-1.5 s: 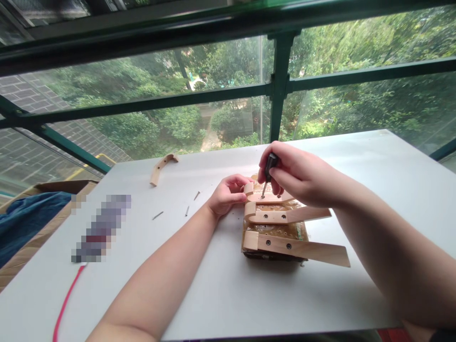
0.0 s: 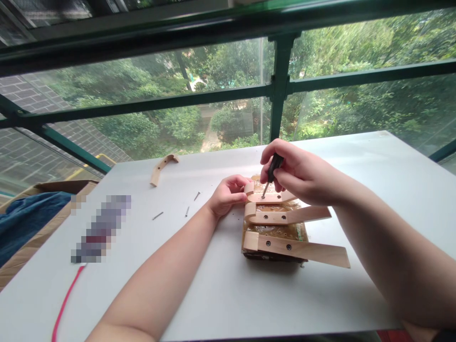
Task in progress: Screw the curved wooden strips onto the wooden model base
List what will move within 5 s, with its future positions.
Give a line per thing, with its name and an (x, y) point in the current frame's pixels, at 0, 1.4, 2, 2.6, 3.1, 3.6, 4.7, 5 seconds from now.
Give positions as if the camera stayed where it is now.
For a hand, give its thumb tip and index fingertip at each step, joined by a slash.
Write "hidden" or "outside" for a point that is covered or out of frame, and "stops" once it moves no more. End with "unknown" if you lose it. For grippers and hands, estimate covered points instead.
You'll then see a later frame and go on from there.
right hand: (280, 176)/(266, 167) (267, 176)/(277, 175) (263, 170)/(279, 174) (266, 181)/(254, 157) (279, 181)/(268, 174) (266, 178)/(283, 175) (280, 181)/(267, 173) (277, 180)/(267, 174)

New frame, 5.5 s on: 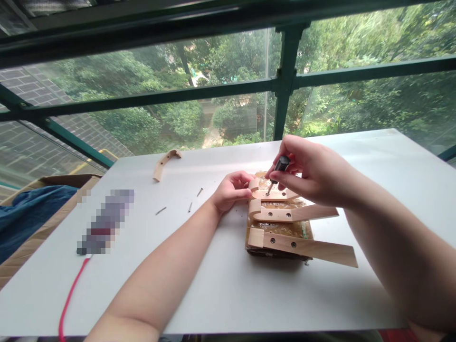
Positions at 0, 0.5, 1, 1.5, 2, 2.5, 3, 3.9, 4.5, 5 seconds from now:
right hand: (274, 178)/(282, 171) (273, 167)/(285, 165) (287, 178)/(276, 174) (277, 175)/(282, 172) (273, 169)/(291, 170) (285, 177)/(272, 172) (272, 171)/(290, 172) (287, 178)/(276, 172) (276, 177)/(301, 169) (276, 171)/(296, 168)

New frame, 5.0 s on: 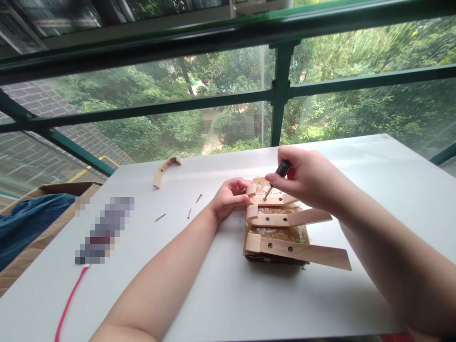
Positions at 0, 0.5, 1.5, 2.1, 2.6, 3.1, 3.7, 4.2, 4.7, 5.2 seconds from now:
right hand: (271, 178)/(290, 175) (266, 185)/(260, 175) (269, 182)/(284, 178) (264, 184)/(262, 179) (279, 183)/(270, 177) (267, 181)/(283, 175) (268, 180)/(277, 179) (268, 182)/(274, 180) stops

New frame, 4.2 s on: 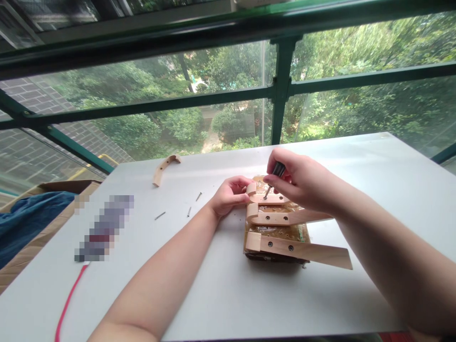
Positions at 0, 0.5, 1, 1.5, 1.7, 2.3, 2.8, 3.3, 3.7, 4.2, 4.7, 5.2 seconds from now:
right hand: (268, 180)/(275, 178) (267, 181)/(275, 178) (267, 180)/(274, 178) (278, 172)/(276, 176) (272, 169)/(281, 174) (275, 168)/(274, 169) (289, 185)/(275, 181) (286, 183)/(276, 181) (278, 179)/(277, 177) (284, 185)/(277, 181) (279, 183)/(276, 174) (277, 183)/(274, 169)

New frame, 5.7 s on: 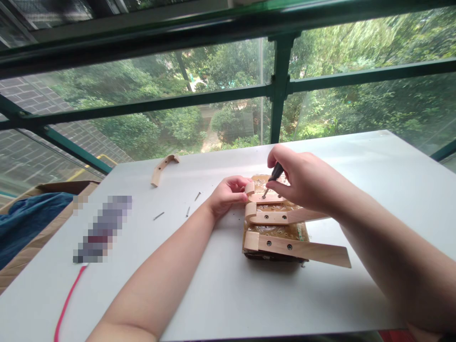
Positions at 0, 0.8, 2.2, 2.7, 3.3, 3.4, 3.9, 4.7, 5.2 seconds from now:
right hand: (275, 183)/(273, 171) (281, 183)/(264, 176) (273, 174)/(280, 174) (269, 169)/(281, 173) (286, 173)/(273, 171) (286, 173)/(273, 171) (285, 172)/(273, 172) (279, 173)/(278, 174) (276, 174)/(281, 176)

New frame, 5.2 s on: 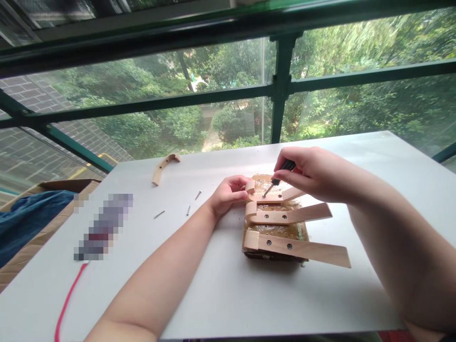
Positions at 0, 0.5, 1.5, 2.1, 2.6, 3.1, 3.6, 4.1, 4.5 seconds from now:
right hand: (276, 174)/(282, 176) (274, 173)/(283, 175) (283, 172)/(280, 175) (275, 170)/(280, 174) (270, 173)/(282, 174) (268, 173)/(271, 175) (271, 174)/(272, 176) (268, 178)/(269, 180) (267, 177)/(271, 178)

